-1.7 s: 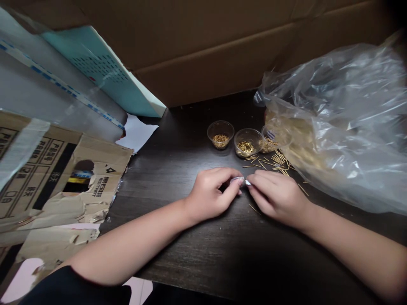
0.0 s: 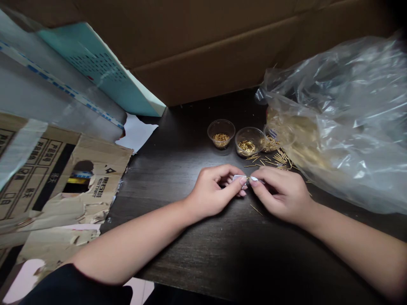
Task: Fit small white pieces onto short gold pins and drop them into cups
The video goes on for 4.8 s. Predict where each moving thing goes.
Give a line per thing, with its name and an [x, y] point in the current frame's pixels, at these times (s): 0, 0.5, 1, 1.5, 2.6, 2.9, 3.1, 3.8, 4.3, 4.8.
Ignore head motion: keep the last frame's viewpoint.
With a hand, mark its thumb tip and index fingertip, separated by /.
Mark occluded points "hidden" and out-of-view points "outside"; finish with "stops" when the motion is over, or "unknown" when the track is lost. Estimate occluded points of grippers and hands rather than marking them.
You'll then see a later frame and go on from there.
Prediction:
left hand: [251, 180]/[247, 181] [253, 180]/[245, 179] [245, 184]/[247, 185] [244, 186]/[247, 186] [246, 186]/[250, 186] [246, 187]/[250, 187] [245, 187]/[250, 187] [229, 158]/[234, 162] [217, 141]/[219, 138] [216, 145]/[219, 143]

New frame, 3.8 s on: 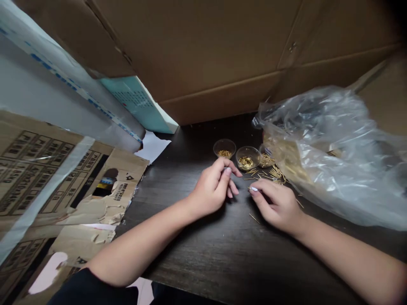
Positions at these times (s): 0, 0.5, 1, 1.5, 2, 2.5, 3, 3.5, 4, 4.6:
small white paper piece: hidden hidden hidden hidden [228, 195] [228, 197] [229, 195] [228, 195] [232, 187] [242, 191]
small white paper piece: [254, 189] [250, 190] [250, 188] [257, 186] [254, 193] [252, 193] [257, 196] [258, 194] stops
left hand: [231, 170]/[235, 174] [222, 156]/[223, 153] [221, 159]/[223, 158] [239, 164]/[239, 164] [247, 193]/[250, 197] [245, 194]/[251, 198] [248, 195]/[249, 197] [245, 195]/[245, 195] [238, 191]/[246, 189] [245, 188]/[243, 188]

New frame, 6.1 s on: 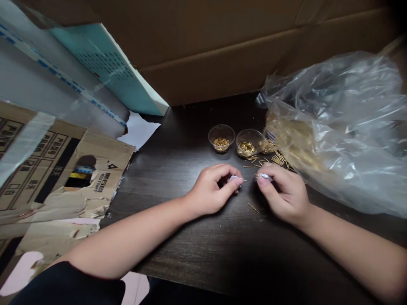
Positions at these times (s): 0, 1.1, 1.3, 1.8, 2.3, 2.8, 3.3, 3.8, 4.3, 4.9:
small white paper piece: [233, 178] [234, 181] [234, 180] [232, 177] [229, 173] [227, 170] [225, 176] [226, 179] hidden hidden
small white paper piece: [264, 176] [256, 181] [254, 181] [249, 183] [248, 182] [255, 177] [250, 176] [286, 184] [381, 204] hidden
short gold pin: [256, 175] [248, 183] [246, 182] [244, 184] [244, 182] [247, 177] [242, 175] [242, 177] [312, 179] hidden
left hand: [244, 180]/[242, 183] [243, 184]/[242, 186] [242, 184]/[241, 186] [240, 185]/[242, 186] [241, 185]/[244, 187] [229, 168]/[234, 172] [239, 177]/[237, 178] [239, 178]/[237, 179] [230, 170]/[235, 169] [236, 176]/[239, 175]
right hand: [257, 179]/[257, 184] [253, 184]/[263, 196] [251, 184]/[261, 196] [249, 188]/[257, 197] [248, 188]/[252, 197] [252, 182]/[250, 186] [249, 183]/[240, 172] [249, 182]/[245, 181] [322, 180]/[322, 181] [322, 129]/[319, 135]

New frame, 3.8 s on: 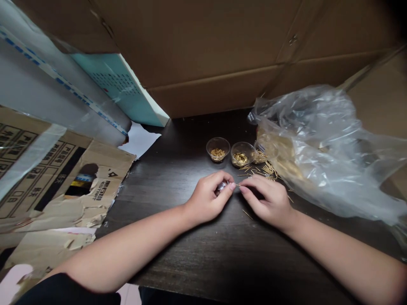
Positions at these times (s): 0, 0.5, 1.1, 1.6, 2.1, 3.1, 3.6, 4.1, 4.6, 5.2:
small white paper piece: [275, 190] [339, 204] hidden hidden hidden hidden hidden hidden [248, 184] [244, 188]
short gold pin: [238, 185] [292, 186] hidden hidden hidden hidden hidden hidden hidden hidden
short gold pin: hidden hidden hidden hidden [240, 173] [241, 188] [240, 188] [240, 186] [238, 182] [239, 186]
left hand: [235, 186]/[233, 187] [226, 179]/[231, 178] [232, 184]/[235, 184] [234, 187]/[238, 186] [232, 185]/[240, 182] [241, 194]/[243, 198] [243, 191]/[240, 205] [243, 186]/[238, 197] [237, 181]/[233, 190] [238, 186]/[236, 192]
right hand: [244, 190]/[240, 189] [299, 186]/[299, 187] [300, 145]/[299, 149] [262, 155]/[264, 159] [248, 173]/[244, 169] [245, 191]/[239, 186] [246, 193]/[238, 184] [245, 191]/[240, 183] [247, 188]/[241, 170] [244, 191]/[234, 176]

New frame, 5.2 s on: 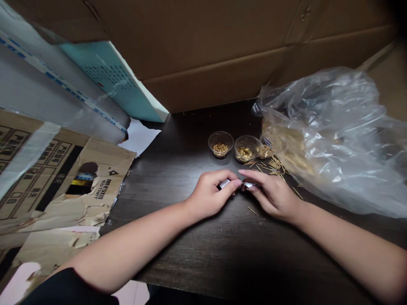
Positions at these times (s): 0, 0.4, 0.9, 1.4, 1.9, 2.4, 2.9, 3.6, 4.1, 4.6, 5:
small white paper piece: [225, 184] [224, 184] [224, 184] hidden hidden hidden hidden hidden [228, 182] [238, 177] [243, 177]
small white paper piece: [249, 185] [251, 182] [251, 183] [248, 185] [249, 186] [273, 176] [273, 174] [271, 176] [255, 183] [267, 178] [266, 179]
short gold pin: [243, 183] [244, 181] [244, 182] [243, 185] [245, 185] [265, 173] [265, 173] [259, 173] [248, 180] [257, 175] [255, 177]
left hand: [242, 183]/[240, 189] [240, 183]/[241, 187] [240, 183]/[240, 187] [242, 188]/[242, 190] [240, 186]/[245, 184] [250, 160]/[248, 159] [245, 148]/[243, 150] [253, 169]/[246, 175] [248, 179]/[244, 184] [247, 178]/[242, 171] [252, 179]/[245, 176]
right hand: [248, 187]/[238, 172] [250, 184]/[245, 185] [249, 185]/[245, 186] [247, 187]/[243, 188] [249, 189]/[247, 192] [269, 179]/[265, 181] [271, 177]/[266, 179] [263, 177]/[259, 173] [254, 186]/[248, 183] [259, 180]/[256, 177] [259, 180]/[255, 180]

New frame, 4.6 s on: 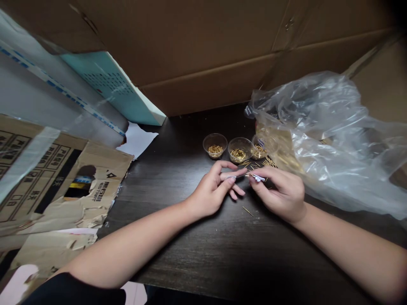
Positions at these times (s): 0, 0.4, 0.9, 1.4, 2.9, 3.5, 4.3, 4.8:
small white paper piece: [231, 178] [236, 178] [239, 179] [236, 178] [237, 191] stops
small white paper piece: [258, 178] [257, 179] [254, 179] [249, 179] [258, 190] stops
short gold pin: [249, 175] [247, 177] [245, 177] [241, 178] [247, 191] stops
left hand: [239, 178]/[236, 172] [244, 179]/[238, 177] [246, 181]/[239, 180] [239, 181]/[242, 178] [244, 194]/[242, 199] stops
right hand: [251, 180]/[248, 177] [251, 180]/[247, 180] [247, 180]/[244, 180] [245, 180]/[241, 180] [249, 191]/[258, 203] stops

